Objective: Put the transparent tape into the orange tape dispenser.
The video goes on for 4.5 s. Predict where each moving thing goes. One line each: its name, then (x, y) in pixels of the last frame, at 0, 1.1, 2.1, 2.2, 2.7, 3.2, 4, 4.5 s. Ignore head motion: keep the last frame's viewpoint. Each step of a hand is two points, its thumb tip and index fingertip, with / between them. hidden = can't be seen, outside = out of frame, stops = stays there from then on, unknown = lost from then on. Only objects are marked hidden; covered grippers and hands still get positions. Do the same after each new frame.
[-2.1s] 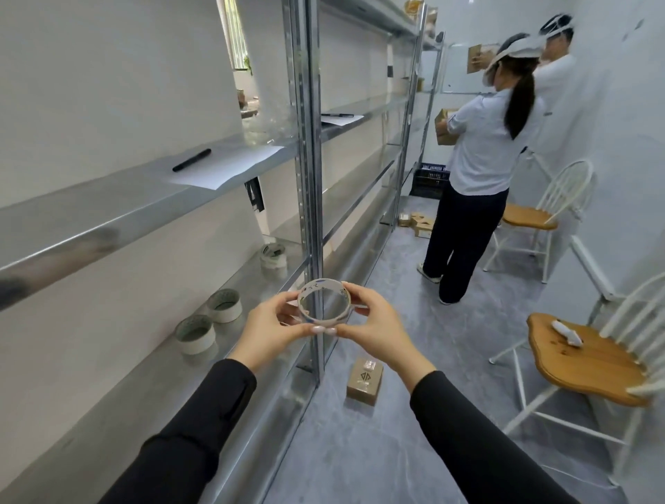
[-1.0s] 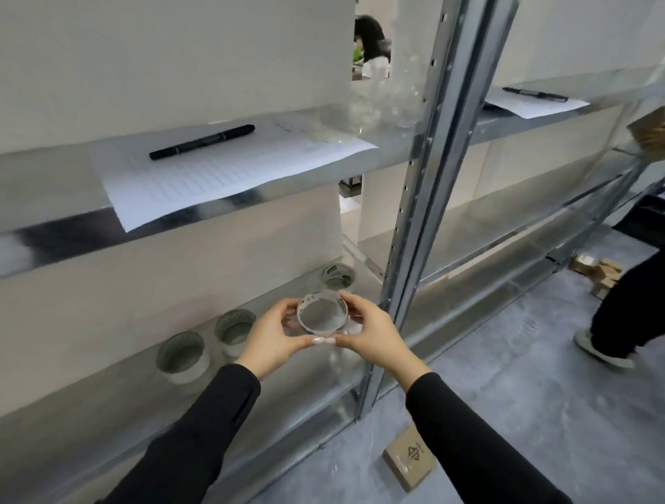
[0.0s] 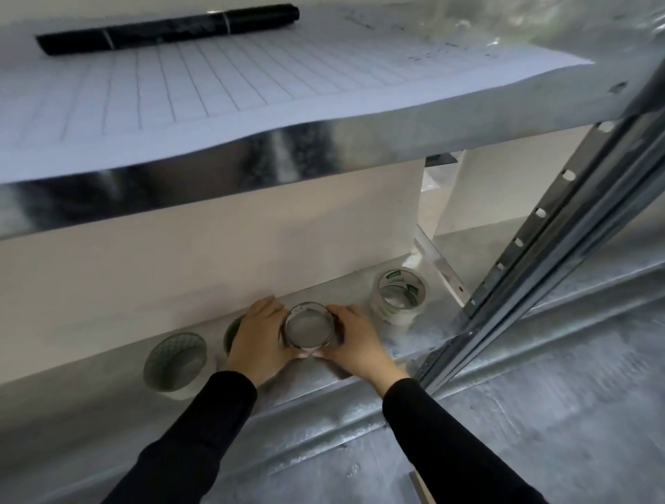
transparent tape roll with green logos: (399, 294) (397, 298) outside outside hidden hidden outside outside
left hand: (315, 351)/(292, 308) (403, 326)/(383, 278) outside outside unknown
right hand: (306, 353)/(322, 308) (392, 327)/(416, 284) outside outside unknown

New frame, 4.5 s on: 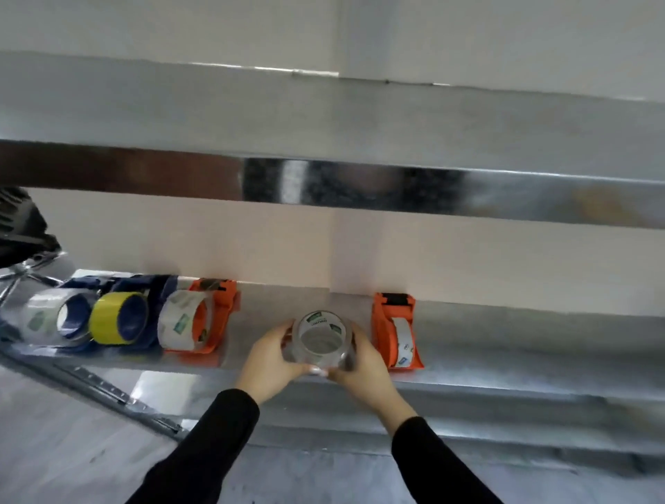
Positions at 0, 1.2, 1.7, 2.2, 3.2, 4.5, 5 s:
transparent tape roll with green logos: (321, 340) (313, 321) (313, 321) (313, 321) (313, 321) (434, 314) (398, 346)
orange tape dispenser: (396, 331) (398, 340) (397, 334) (398, 345) (396, 340) stops
thin empty tape core: (401, 342) (401, 342) (402, 333) (422, 330) (486, 340) hidden (470, 323)
left hand: (326, 373)/(309, 324) (408, 327)/(405, 321) (418, 355)/(402, 316) (447, 341)/(419, 324) (430, 306)/(428, 277) (380, 285)/(378, 289) (390, 315)/(405, 329)
right hand: (317, 373)/(335, 324) (417, 346)/(432, 324) (381, 364)/(392, 344) (421, 352)/(429, 329) (477, 341)/(482, 306) (428, 334)/(436, 284) (397, 372)/(404, 321)

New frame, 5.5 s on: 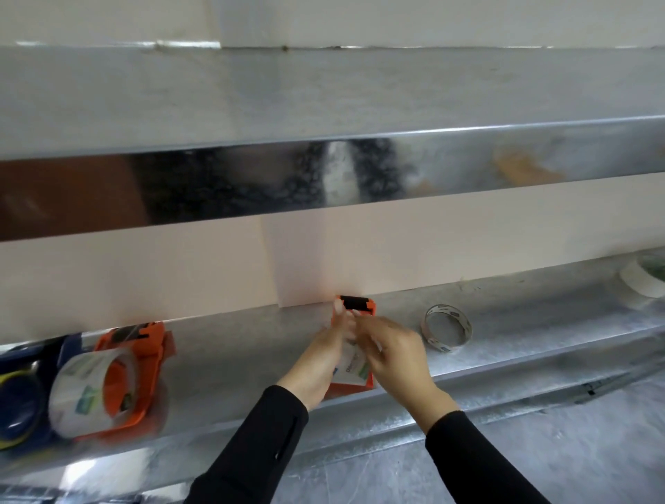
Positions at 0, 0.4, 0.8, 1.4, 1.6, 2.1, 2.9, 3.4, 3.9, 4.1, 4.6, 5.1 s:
transparent tape roll with green logos: (352, 362) (360, 354) (352, 354) (348, 343) (347, 349) (344, 356) (350, 361) (315, 374) (241, 404) (212, 405) (184, 372) (180, 380)
orange tape dispenser: (353, 345) (356, 327) (358, 326) (335, 314) (336, 315) (338, 319) (355, 325) (335, 340) (257, 359) (231, 362) (201, 361) (198, 362)
left hand: (347, 301)/(375, 329) (372, 356)/(367, 327) (356, 377)/(355, 346) (364, 348)/(357, 324) (371, 340)/(363, 325) (363, 340)/(359, 336) (379, 377)/(367, 353) (340, 397)/(337, 363) (230, 385)/(250, 368) (195, 377)/(216, 360) (188, 325)/(189, 331) (212, 331)/(205, 355)
right hand: (358, 335)/(352, 335) (377, 271)/(384, 281) (392, 237)/(399, 249) (351, 249)/(363, 261) (347, 265)/(360, 274) (338, 291)/(352, 300) (393, 209)/(401, 225) (360, 302)/(359, 286) (271, 344)/(261, 345) (256, 334)/(243, 362) (226, 361)/(226, 376) (249, 348)/(261, 364)

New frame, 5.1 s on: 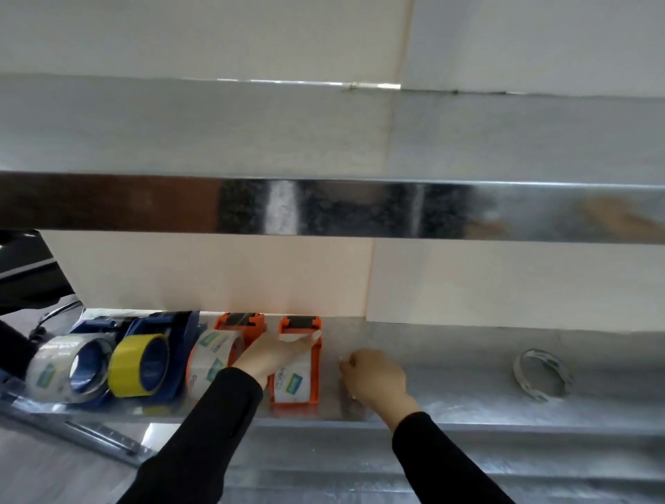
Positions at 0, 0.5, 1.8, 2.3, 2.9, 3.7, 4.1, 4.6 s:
thin empty tape core: (542, 376) (542, 376) outside outside outside outside outside outside
left hand: (321, 331)/(310, 352) (444, 337)/(435, 318) outside outside outside outside outside outside
right hand: (343, 354)/(350, 372) (499, 378)/(543, 350) outside outside outside outside outside outside

